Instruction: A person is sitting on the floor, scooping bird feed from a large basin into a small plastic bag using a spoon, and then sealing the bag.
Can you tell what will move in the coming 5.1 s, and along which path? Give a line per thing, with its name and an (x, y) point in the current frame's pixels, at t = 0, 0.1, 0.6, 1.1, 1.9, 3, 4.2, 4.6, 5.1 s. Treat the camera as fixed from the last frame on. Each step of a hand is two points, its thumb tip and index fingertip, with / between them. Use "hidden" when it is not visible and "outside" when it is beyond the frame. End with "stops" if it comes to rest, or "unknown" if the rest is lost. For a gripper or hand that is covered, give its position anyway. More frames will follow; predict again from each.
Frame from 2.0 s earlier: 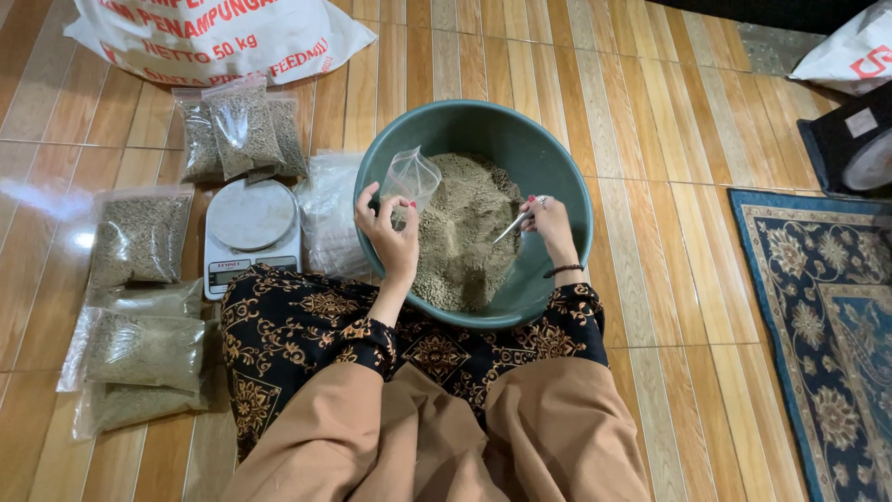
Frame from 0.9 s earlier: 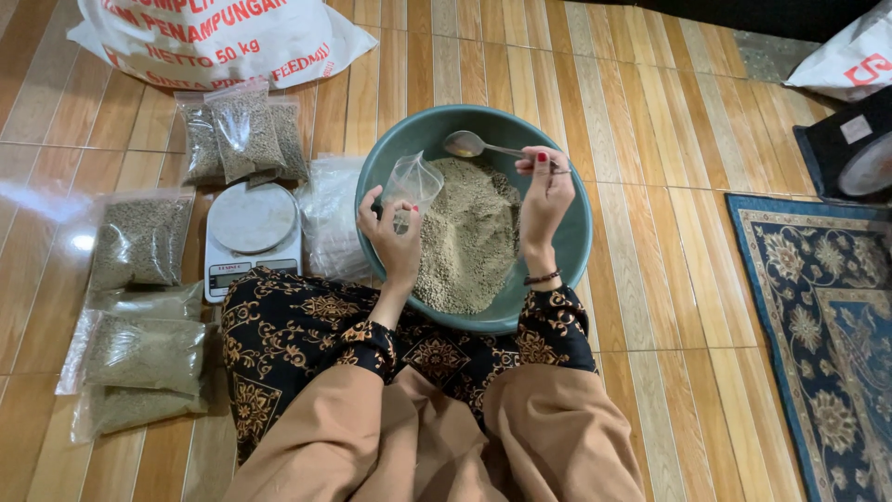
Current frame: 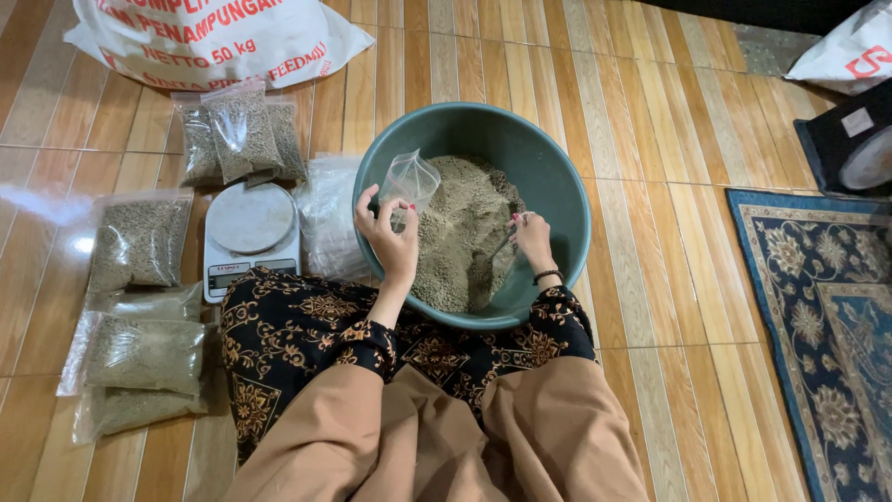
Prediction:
metal spoon: (502, 243) (501, 245) (501, 238) (506, 173) (498, 154) (499, 229) (497, 214) (487, 242) (500, 253)
small clear zip bag: (408, 190) (407, 190) (407, 191) (408, 192) (399, 189) (389, 196) (469, 183) (489, 177) (510, 183)
left hand: (410, 207)/(407, 210) (409, 207)/(407, 210) (409, 209)/(407, 210) (412, 207)/(409, 210) (399, 204)/(400, 209) (393, 203)/(386, 209) (455, 171)/(450, 179) (474, 144)/(470, 154) (507, 156)/(506, 167)
right hand: (514, 215)/(512, 228) (511, 216)/(510, 229) (530, 210)/(518, 221) (562, 147)/(541, 159) (544, 152)/(534, 146) (515, 212)/(506, 220) (512, 199)/(505, 209) (473, 228)/(488, 230) (464, 221)/(472, 207)

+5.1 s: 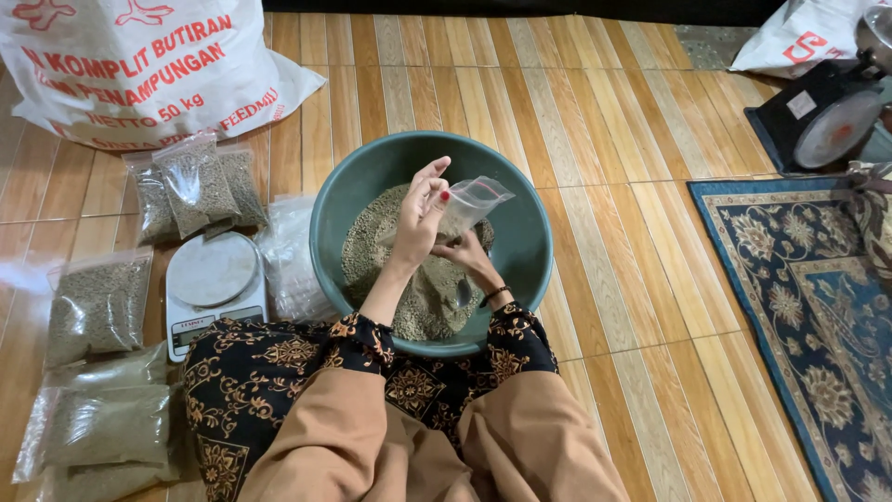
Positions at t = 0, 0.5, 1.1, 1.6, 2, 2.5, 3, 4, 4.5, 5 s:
metal spoon: (464, 280) (454, 289) (449, 265) (443, 239) (404, 244) (456, 249) (454, 247) (458, 242) (498, 221) (440, 214)
small clear zip bag: (461, 212) (463, 208) (430, 246) (390, 245) (376, 264) (383, 259) (382, 258) (391, 252) (393, 248) (394, 241)
left hand: (449, 190)/(451, 199) (418, 182)/(414, 177) (370, 228)/(414, 231) (328, 222)/(358, 220) (323, 241)/(359, 234) (321, 249)/(360, 244) (325, 242)/(358, 255) (329, 246)/(360, 250) (332, 248)/(360, 247) (339, 249)/(362, 252)
right hand: (424, 253)/(432, 238) (421, 251)/(436, 264) (420, 260)/(431, 227) (443, 235)/(439, 211) (391, 240)/(386, 238) (496, 211)/(473, 220) (475, 222)/(468, 230) (488, 219)/(474, 231) (556, 191)/(532, 204) (479, 186)/(462, 201)

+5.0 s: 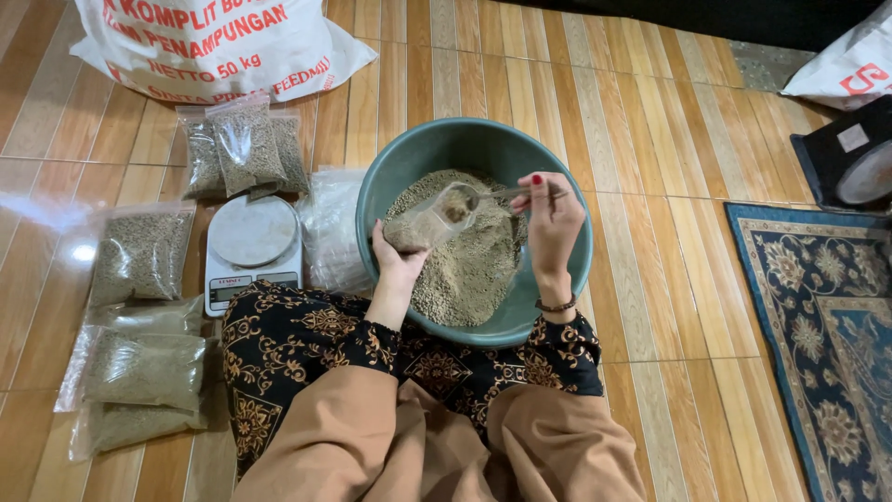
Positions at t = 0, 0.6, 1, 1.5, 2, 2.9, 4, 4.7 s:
metal spoon: (496, 195) (531, 199) (531, 219) (515, 228) (509, 222) (498, 226) (482, 226) (490, 226)
right hand: (541, 171)/(519, 184) (569, 195)/(550, 199) (564, 226)/(553, 223) (551, 230)/(536, 229) (549, 220)/(535, 221) (528, 215)/(513, 221) (516, 210)/(502, 219) (530, 213)/(513, 219)

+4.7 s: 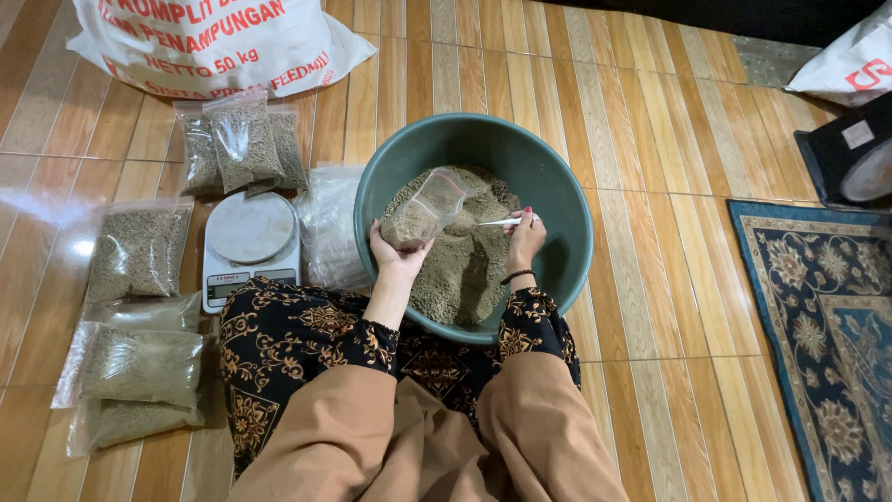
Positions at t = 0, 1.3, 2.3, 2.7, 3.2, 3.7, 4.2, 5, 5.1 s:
metal spoon: (491, 223) (518, 214) (477, 183) (543, 178) (532, 211) stops
left hand: (372, 217)/(397, 225) (373, 216)/(396, 225) (430, 257)/(381, 217) (369, 217)/(395, 229) stops
right hand: (530, 210)/(513, 216) (573, 205)/(550, 210) (503, 171)/(487, 178) (596, 180)/(573, 181) (547, 212)/(545, 207) (541, 218)/(536, 213) (550, 221)/(541, 216) (558, 230)/(547, 225) (559, 230)/(547, 224)

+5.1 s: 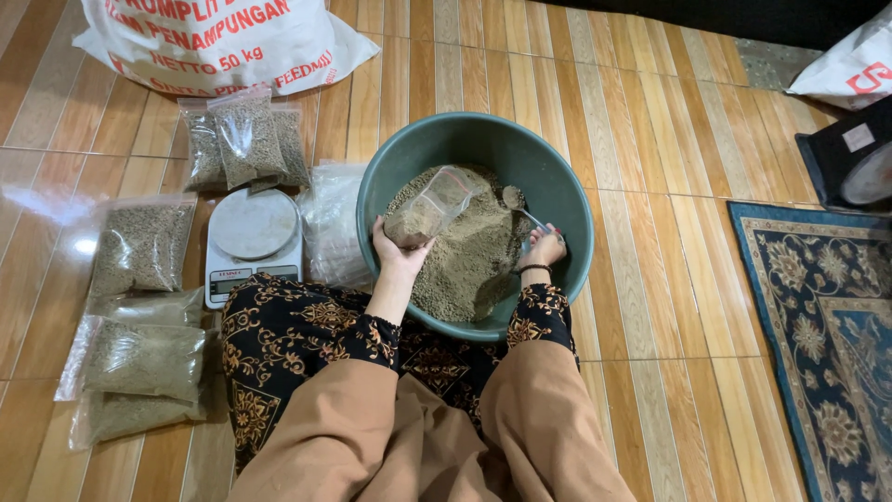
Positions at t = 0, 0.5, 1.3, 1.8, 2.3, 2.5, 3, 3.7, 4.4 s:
metal spoon: (528, 215) (528, 213) (542, 179) (492, 183) (455, 207) (466, 192) (538, 163) (513, 211) (473, 218)
small clear zip bag: (426, 209) (427, 209) (427, 210) (425, 209) (433, 210) (433, 208) (435, 217) (408, 206) (409, 203)
left hand: (376, 215)/(399, 226) (376, 215)/(400, 226) (377, 214)/(400, 225) (375, 216)/(398, 228) (384, 199)/(416, 215) (385, 199)/(423, 216) (380, 203)/(407, 218) (369, 214)/(397, 226) (369, 216)/(397, 226)
right hand: (561, 231)/(549, 225) (560, 227)/(550, 223) (604, 179)/(582, 177) (549, 171)/(523, 170) (466, 195)/(456, 200) (480, 188)/(467, 188) (603, 175)/(580, 168) (546, 225)/(536, 219) (510, 216)/(497, 216)

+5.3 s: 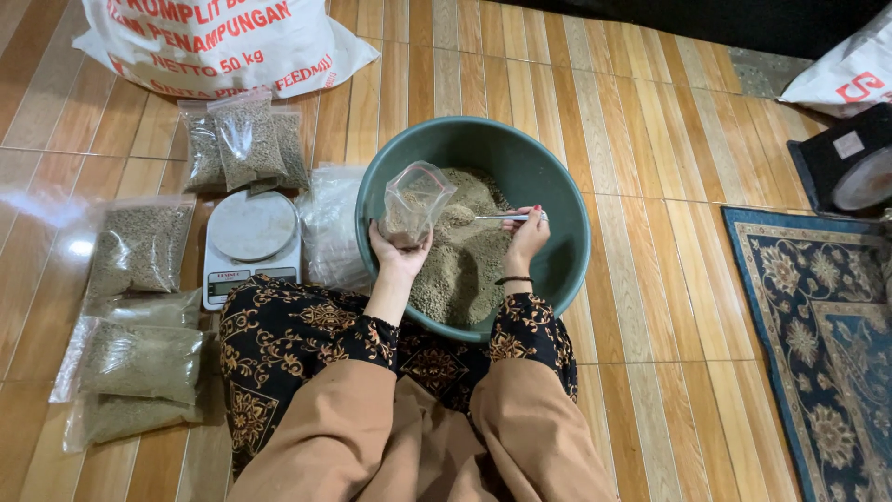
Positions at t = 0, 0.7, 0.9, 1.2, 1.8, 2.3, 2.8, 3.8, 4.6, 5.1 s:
metal spoon: (491, 218) (500, 172) (462, 176) (516, 160) (539, 227) (522, 241) (504, 238) (518, 205) (467, 174) (509, 197)
right hand: (543, 207)/(524, 212) (569, 153)/(540, 163) (505, 157)/(483, 167) (587, 172)/(562, 165) (573, 235)/(560, 231) (555, 247)/(541, 242) (545, 235)/(527, 236) (576, 201)/(553, 204) (508, 164)/(489, 171) (557, 198)/(538, 196)

